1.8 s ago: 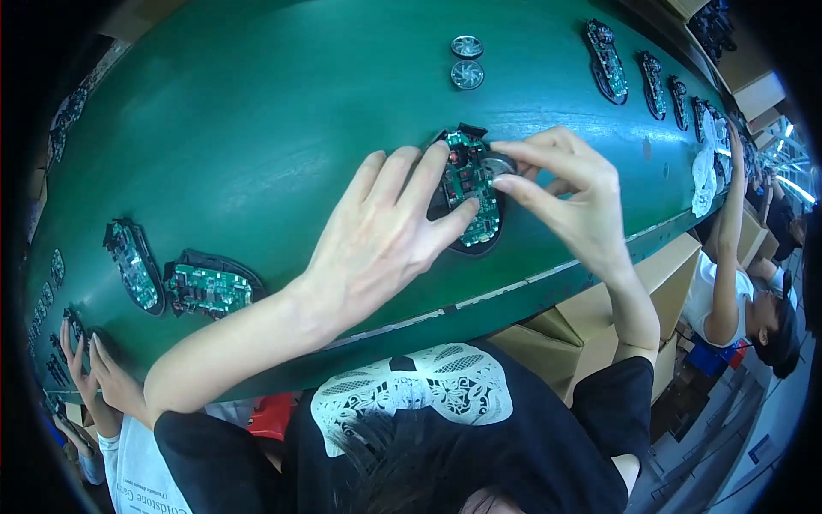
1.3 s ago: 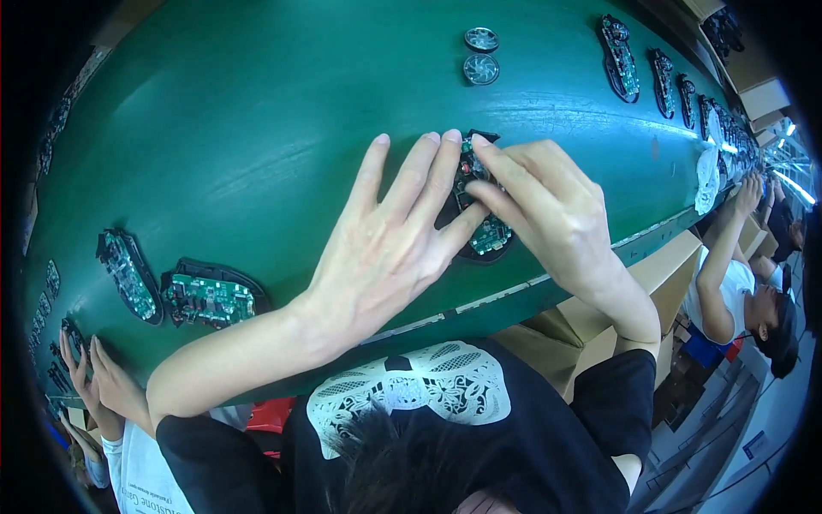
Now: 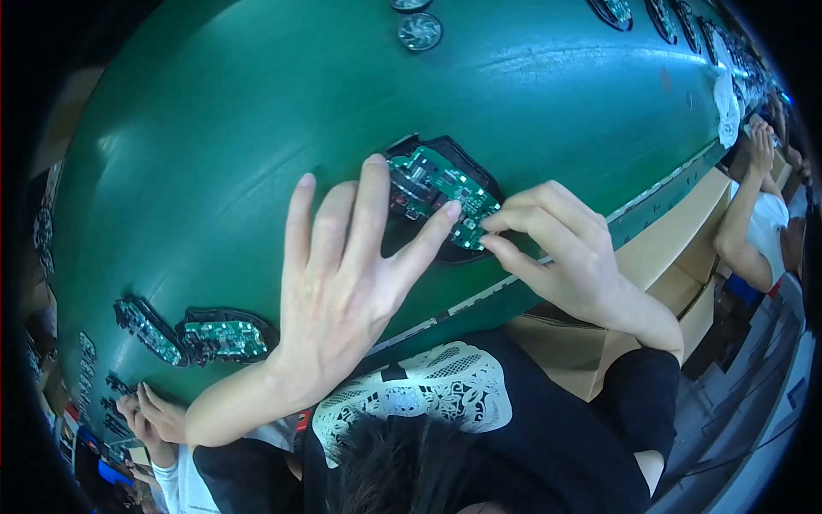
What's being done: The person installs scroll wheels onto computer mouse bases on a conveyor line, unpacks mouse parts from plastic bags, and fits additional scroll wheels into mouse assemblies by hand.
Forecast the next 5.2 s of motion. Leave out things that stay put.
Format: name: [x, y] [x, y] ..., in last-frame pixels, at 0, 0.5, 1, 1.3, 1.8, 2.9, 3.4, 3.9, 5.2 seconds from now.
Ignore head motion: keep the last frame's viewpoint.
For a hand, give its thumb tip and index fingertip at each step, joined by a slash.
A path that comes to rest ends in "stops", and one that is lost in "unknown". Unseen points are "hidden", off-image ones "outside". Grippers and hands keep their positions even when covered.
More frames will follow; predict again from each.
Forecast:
black mouse base with green circuit board: [443, 199] [446, 195] [595, 25] outside outside stops
black mouse base with green circuit board: [227, 337] [227, 337] [227, 337] [241, 335] [347, 236] [413, 212] [423, 203] [429, 196] [423, 193]
round black scroll wheel: [419, 32] [419, 32] [419, 32] [419, 32] [419, 32] [403, 171] [414, 160] [432, 150] hidden
left hand: [382, 254]/[449, 208] [384, 253]/[451, 207] [275, 359]/[258, 268] [276, 368]/[258, 314] [356, 296]/[428, 252] [365, 278]/[415, 221] [371, 276]/[427, 213] [376, 272]/[432, 204] [316, 310]/[358, 226]
right hand: [490, 239]/[496, 225] [473, 254]/[475, 225] [588, 91]/[605, 56] [573, 36]/[580, 2] outside [431, 191]/[361, 187] [436, 179]/[380, 139] [467, 191]/[416, 154] [459, 265]/[464, 219]

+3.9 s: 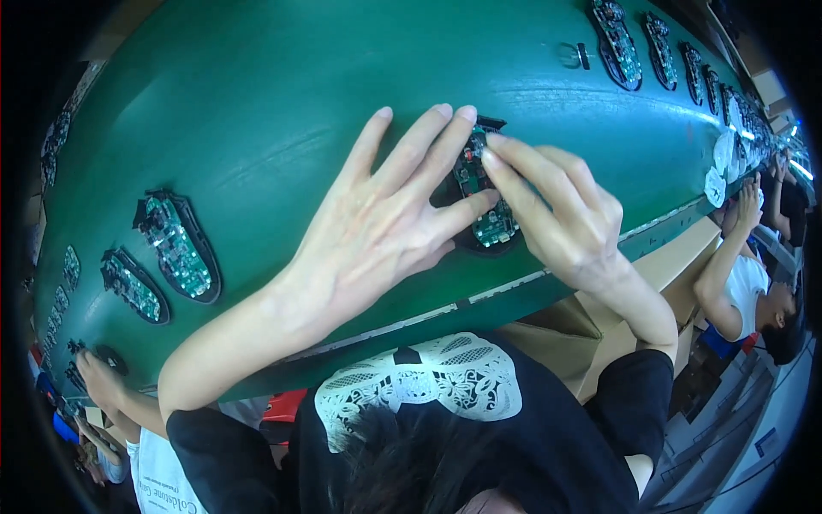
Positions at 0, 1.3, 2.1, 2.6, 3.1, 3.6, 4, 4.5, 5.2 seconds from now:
black mouse base with green circuit board: [485, 188] [481, 185] [544, 46] stops
black mouse base with green circuit board: [179, 245] [179, 245] [305, 222] [471, 225] [479, 221] [485, 219] [489, 218] [496, 222] [472, 234]
round black scroll wheel: [572, 55] [572, 55] [611, 63] [523, 217] [492, 201] [501, 190] [507, 189] hidden hidden
left hand: [422, 242]/[485, 195] [376, 257]/[447, 189] [294, 292]/[327, 196] [426, 286]/[492, 219] [421, 288]/[483, 234] [425, 281]/[486, 234] [430, 281]/[491, 238] [427, 282]/[493, 241] [406, 278]/[474, 248]
right hand: [512, 191]/[490, 154] [492, 249]/[507, 210] [588, 68]/[591, 45] [529, 211]/[527, 158] [492, 218]/[487, 169] [506, 213]/[502, 166] [510, 209]/[501, 163] [556, 219]/[550, 176] [494, 288]/[496, 267]

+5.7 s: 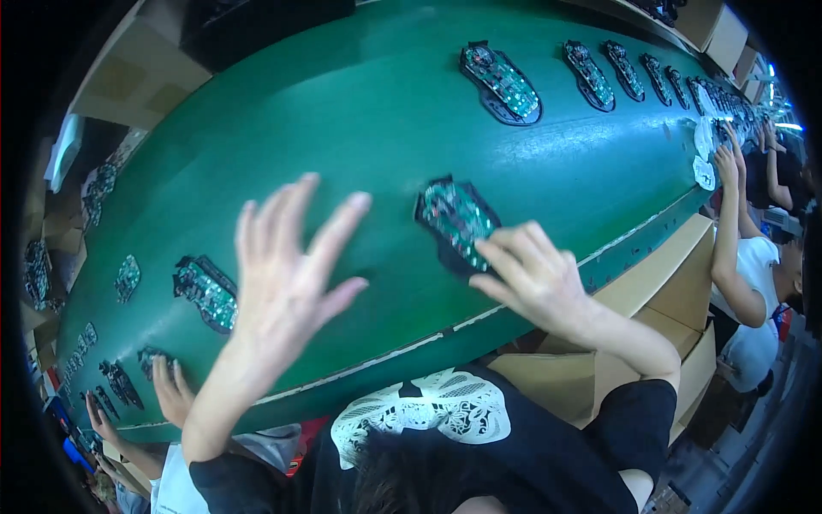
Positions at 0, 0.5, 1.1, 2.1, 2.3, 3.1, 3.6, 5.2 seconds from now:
black mouse base with green circuit board: [459, 226] [423, 121] stops
black mouse base with green circuit board: [209, 293] [220, 288] [325, 237] [419, 250] [414, 251] [421, 247] [427, 253] [336, 141]
black mouse base with green circuit board: hidden [169, 332] [169, 332] [169, 332] [169, 332] [169, 332] [169, 332] [194, 311]
left hand: [333, 288]/[355, 203] [238, 337]/[217, 265] [336, 305]/[339, 219] [384, 295]/[413, 257] [385, 294]/[411, 253] [392, 296]/[420, 253] [386, 299]/[421, 262] [216, 354]/[166, 310]
right hand: [476, 279]/[477, 244] [400, 30]/[401, 13] outside [401, 243]/[399, 215] [419, 249]/[396, 216] [444, 249]/[407, 215] [459, 284]/[462, 273] outside

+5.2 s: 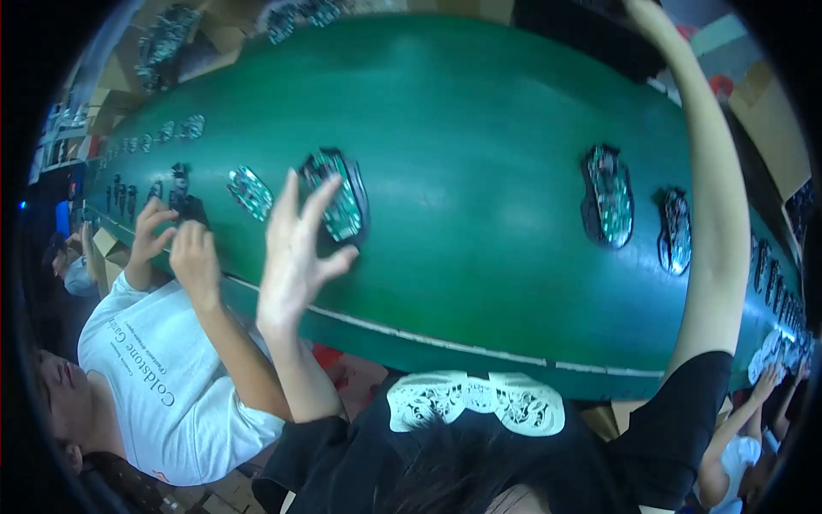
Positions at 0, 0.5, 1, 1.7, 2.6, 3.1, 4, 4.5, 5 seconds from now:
black mouse base with green circuit board: [335, 197] [395, 179] [518, 240] [568, 281] [577, 292] [582, 290] [583, 295] [569, 293] [566, 296]
round black scroll wheel: hidden hidden hidden [600, 266] [594, 269] [598, 268] [597, 267] [581, 266] [574, 267]
left hand: [341, 252]/[330, 179] [406, 228]/[404, 169] [469, 279]/[527, 218] [513, 308]/[580, 267] [521, 317]/[574, 295] [541, 305]/[576, 290] [530, 320]/[588, 300] [503, 303]/[551, 262] [502, 311]/[552, 267]

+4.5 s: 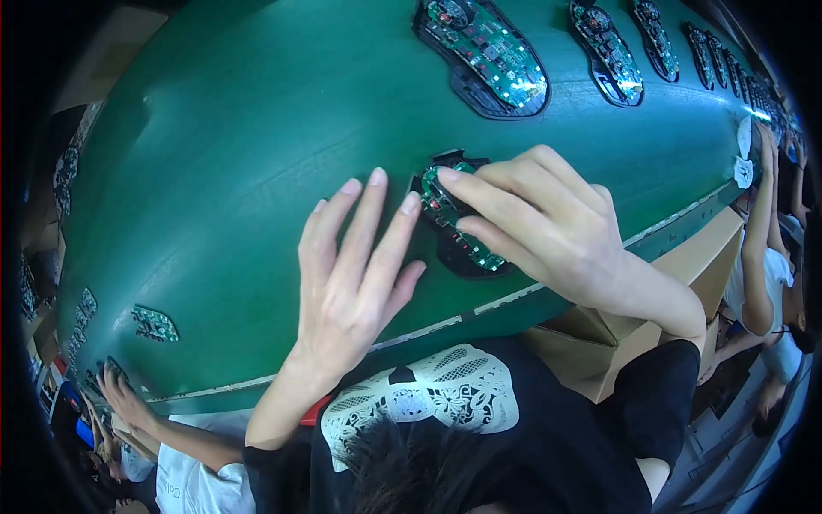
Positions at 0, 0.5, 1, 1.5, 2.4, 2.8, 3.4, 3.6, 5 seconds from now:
black mouse base with green circuit board: [465, 216] [465, 218] [473, 215] [473, 215] [501, 205] [506, 207] [355, 84] stops
round black scroll wheel: [452, 184] [446, 189] [455, 193] [455, 193] [484, 174] hidden hidden hidden hidden
left hand: [398, 271]/[412, 204] [408, 274]/[421, 204] [375, 241]/[397, 162] [402, 267]/[458, 223] [456, 262]/[501, 213] [492, 286]/[546, 229] [270, 130]/[295, 28] [368, 52]/outside [648, 325]/[689, 321]
right hand: [473, 216]/[453, 178] [476, 215]/[430, 179] [527, 214]/[491, 182] [551, 245]/[536, 221] [545, 217]/[499, 183] [588, 226]/[580, 206] [738, 363]/[752, 358] [690, 466]/[697, 465] [665, 349]/[671, 351]

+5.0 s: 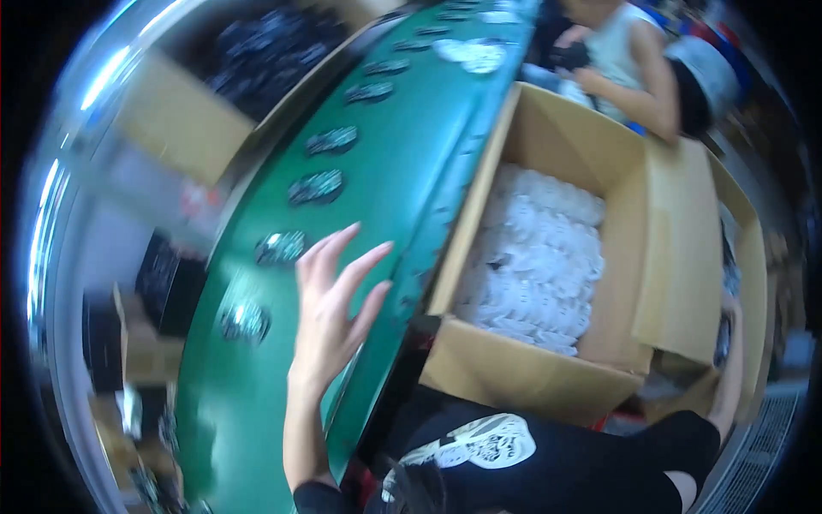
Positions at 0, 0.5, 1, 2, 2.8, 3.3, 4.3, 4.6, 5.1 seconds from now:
clear plastic bag of mouse parts: hidden hidden hidden hidden [295, 383] [242, 408] stops
clear plastic bag of mouse parts: hidden hidden hidden [734, 302] [367, 364] [358, 361] [361, 345] [293, 310] [291, 287]
left hand: [376, 288]/[380, 248] [307, 341]/[300, 306] [288, 346]/[289, 317] [285, 340]/[285, 313] [318, 391]/[294, 360] [358, 402]/[321, 357] [306, 329]/[302, 325] [264, 308]/[257, 301] [276, 308]/[280, 289]
right hand: [644, 220]/[658, 209] [701, 208]/[705, 201] [740, 293]/[736, 293] [731, 278]/[725, 278] [322, 369]/[329, 346] [375, 342]/[357, 295] [353, 297]/[359, 285] [328, 279]/[331, 272] [282, 233]/[292, 230]

